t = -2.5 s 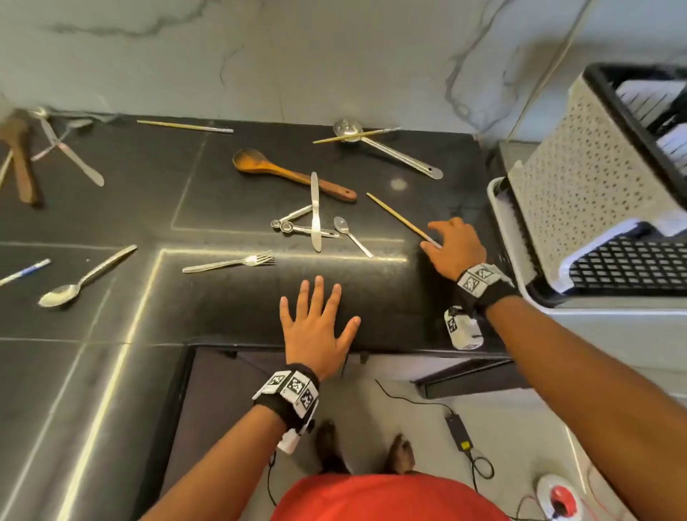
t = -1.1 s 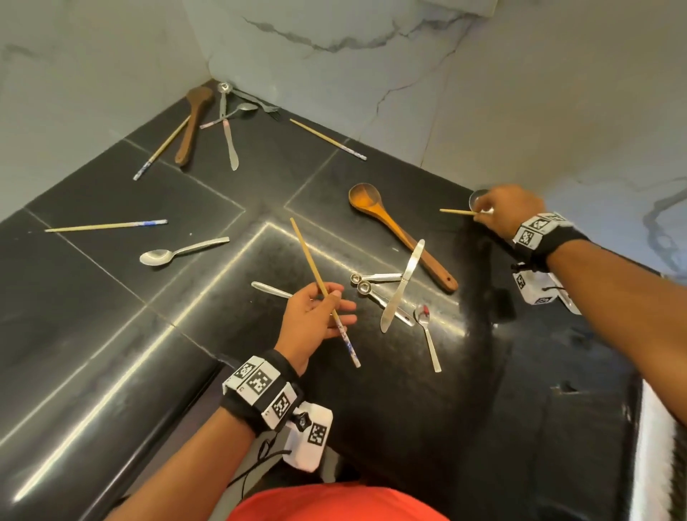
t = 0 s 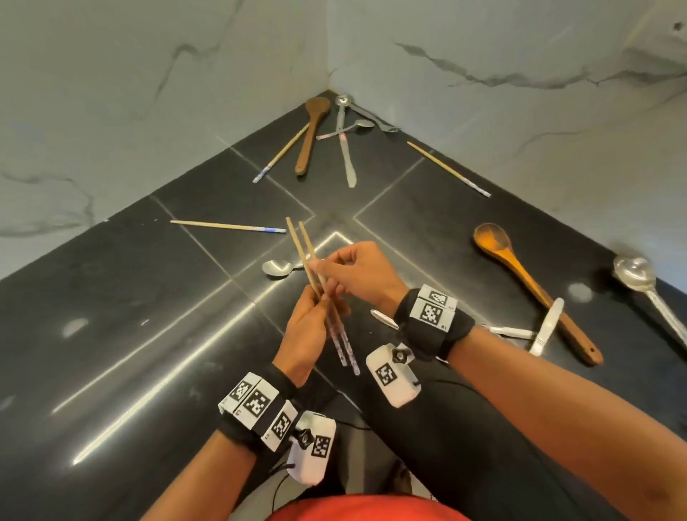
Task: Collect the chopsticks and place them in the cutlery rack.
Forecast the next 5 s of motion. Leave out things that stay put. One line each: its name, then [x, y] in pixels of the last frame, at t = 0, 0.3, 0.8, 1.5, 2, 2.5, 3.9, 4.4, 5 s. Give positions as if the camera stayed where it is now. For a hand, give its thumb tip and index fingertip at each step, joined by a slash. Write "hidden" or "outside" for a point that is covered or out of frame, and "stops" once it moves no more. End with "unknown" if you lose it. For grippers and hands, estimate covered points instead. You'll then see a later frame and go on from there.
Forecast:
wooden chopstick with patterned end: [316, 291] [214, 293] [187, 275] hidden hidden hidden hidden hidden hidden
wooden chopstick with patterned end: [330, 298] [219, 292] [181, 270] hidden hidden hidden hidden hidden hidden
wooden chopstick with patterned end: [281, 153] [281, 153] [281, 153] [281, 153] [268, 186] [242, 218] hidden hidden hidden
wooden chopstick with patterned end: [449, 169] [449, 169] [449, 169] [449, 169] [449, 169] [449, 169] [418, 191] hidden hidden
bundle of wooden chopsticks: hidden hidden hidden [214, 264] [207, 266] [242, 255] [299, 243] [303, 250] [362, 260]
left hand: [319, 290]/[334, 286] [226, 294]/[232, 285] [200, 270]/[204, 262] [202, 251]/[205, 241] [198, 247]/[200, 241] [235, 231]/[237, 230] [300, 223]/[304, 218] [307, 227]/[312, 227] [381, 259]/[396, 260]
right hand: [310, 261]/[320, 278] [254, 229]/[258, 225] [260, 224]/[260, 226] [251, 197]/[251, 186] [268, 206]/[272, 210] [276, 229]/[271, 222] [419, 193]/[423, 197] [311, 246]/[312, 243] [383, 289]/[381, 272]

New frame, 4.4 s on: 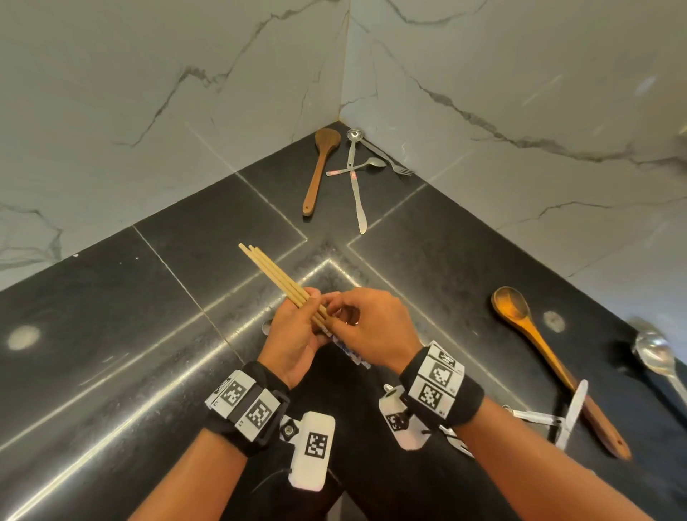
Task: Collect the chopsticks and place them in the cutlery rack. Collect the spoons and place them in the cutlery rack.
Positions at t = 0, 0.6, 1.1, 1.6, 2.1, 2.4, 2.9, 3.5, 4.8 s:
bundle of wooden chopsticks: [305, 304] [371, 321] outside hidden hidden outside outside outside hidden
left hand: [318, 292]/[323, 290] [406, 342]/[421, 342] outside unknown
right hand: [323, 319]/[324, 313] [407, 378]/[404, 356] outside unknown

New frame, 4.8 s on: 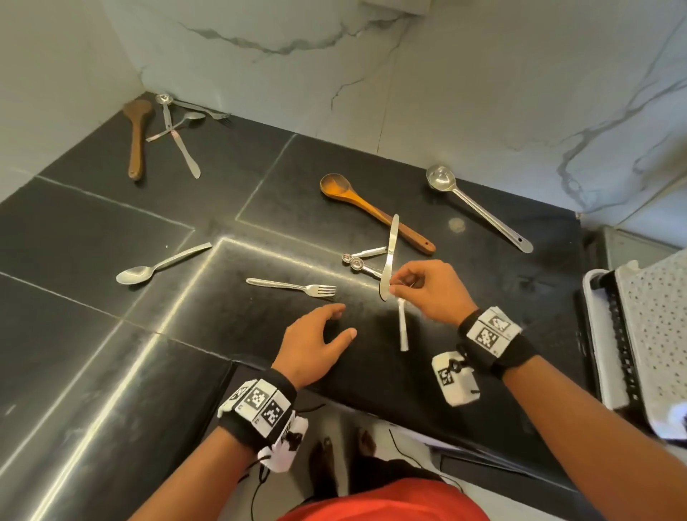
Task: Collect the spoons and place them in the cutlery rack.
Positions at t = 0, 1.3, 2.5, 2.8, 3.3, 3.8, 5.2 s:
small steel spoon: [403, 318] [117, 313] [127, 203] [111, 195] [133, 194] [199, 211] outside
steel tablespoon: [164, 264] [149, 252] [111, 178] [96, 170] [119, 173] [175, 190] outside
steel teaspoon: [175, 126] [175, 126] [166, 120] [171, 126] [193, 93] [192, 201] outside
left hand: [355, 330]/[347, 303] [120, 302]/[122, 292] [128, 181]/[140, 184] [119, 175]/[126, 178] [137, 181]/[143, 179] [201, 195]/[216, 189] outside
right hand: [387, 289]/[388, 285] [165, 266]/[169, 262] [206, 139]/[182, 118] [196, 134]/[186, 122] [208, 85]/[209, 77] [202, 182]/[204, 162] outside

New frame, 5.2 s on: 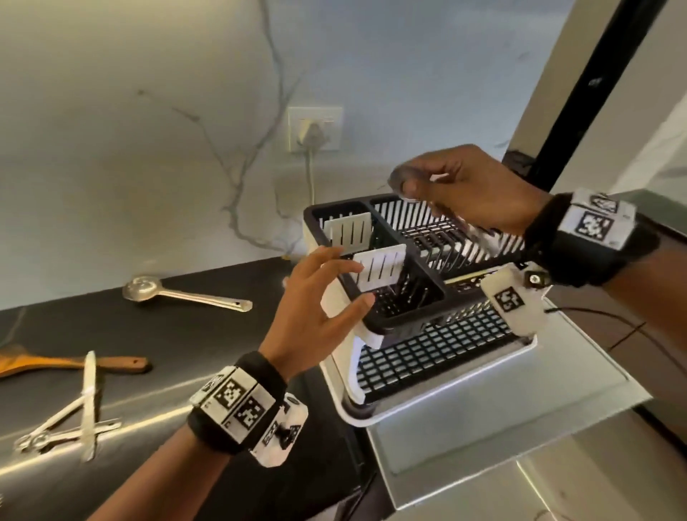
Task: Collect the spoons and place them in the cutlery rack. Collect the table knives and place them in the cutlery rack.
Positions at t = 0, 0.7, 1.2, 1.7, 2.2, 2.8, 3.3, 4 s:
small steel spoon: [445, 213] [337, 207] hidden hidden hidden hidden hidden hidden
steel tablespoon: [445, 213] [337, 207] hidden hidden hidden hidden hidden hidden
steel teaspoon: [445, 213] [337, 205] hidden hidden hidden hidden hidden hidden
steel table knife: [89, 406] [89, 406] [89, 406] [89, 406] [89, 406] [89, 406] [90, 391] outside
left hand: [370, 300]/[366, 270] [372, 302]/[359, 269] [371, 300]/[361, 269] [369, 297]/[362, 269] [333, 320]/[323, 279] outside/[7, 471] outside outside
right hand: [406, 180]/[393, 182] [336, 216]/[332, 212] [339, 223]/[335, 228] [343, 211]/[333, 220] [236, 198]/[233, 199] [75, 396]/[96, 393] [73, 399]/[81, 403] outside

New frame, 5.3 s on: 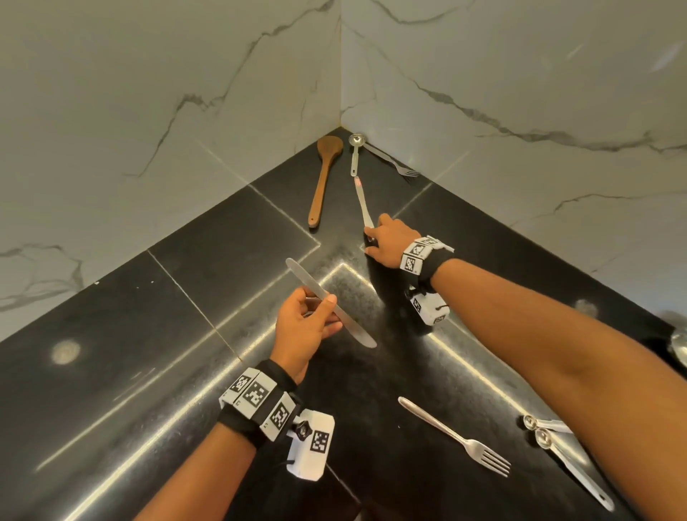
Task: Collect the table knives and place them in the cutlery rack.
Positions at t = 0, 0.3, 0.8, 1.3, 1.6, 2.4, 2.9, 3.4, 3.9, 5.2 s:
steel table knife: [331, 304] [331, 309] [331, 306] [323, 304] [320, 298] [407, 344] [476, 414] outside hidden hidden
steel table knife: [365, 211] [396, 258] [398, 261] [399, 262] [415, 257] [424, 333] [494, 406] outside hidden hidden
left hand: [332, 298]/[330, 296] [321, 300]/[323, 299] [319, 299]/[322, 300] [312, 298]/[315, 298] [307, 297]/[314, 289] [394, 356]/[407, 337] [472, 430]/[490, 401] outside unknown
right hand: [368, 253]/[373, 242] [413, 287]/[419, 284] [424, 285]/[434, 284] [423, 282]/[432, 284] [437, 267]/[429, 256] [447, 314]/[442, 308] [538, 375]/[527, 377] outside unknown

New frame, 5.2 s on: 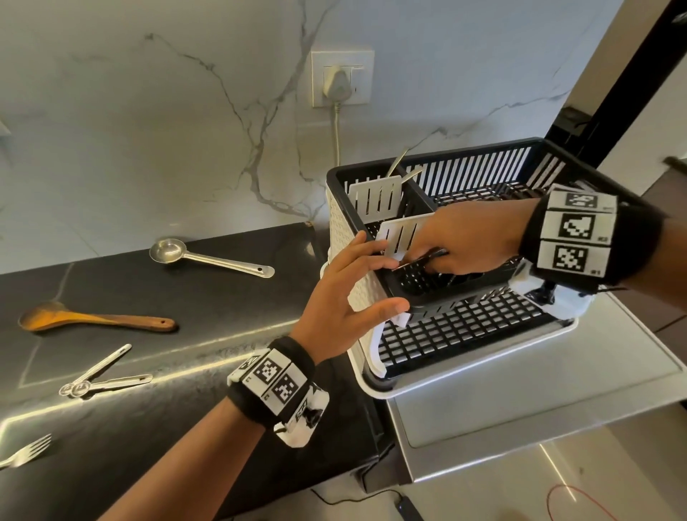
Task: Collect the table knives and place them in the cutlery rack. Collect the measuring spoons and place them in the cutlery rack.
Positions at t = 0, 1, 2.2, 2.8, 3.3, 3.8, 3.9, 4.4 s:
steel measuring spoon: [112, 384] [112, 384] [112, 384] [81, 389] outside outside outside outside
small steel measuring spoon: [97, 368] [97, 368] [97, 368] [97, 368] [93, 372] [4, 405] outside outside
left hand: [401, 298]/[398, 265] [399, 302]/[397, 265] [60, 440]/[64, 411] [16, 440]/[21, 407] outside outside outside outside
right hand: [424, 265]/[399, 263] [437, 247]/[405, 254] [124, 347]/[121, 349] [70, 401]/[82, 393] [59, 385]/[59, 373] outside outside outside

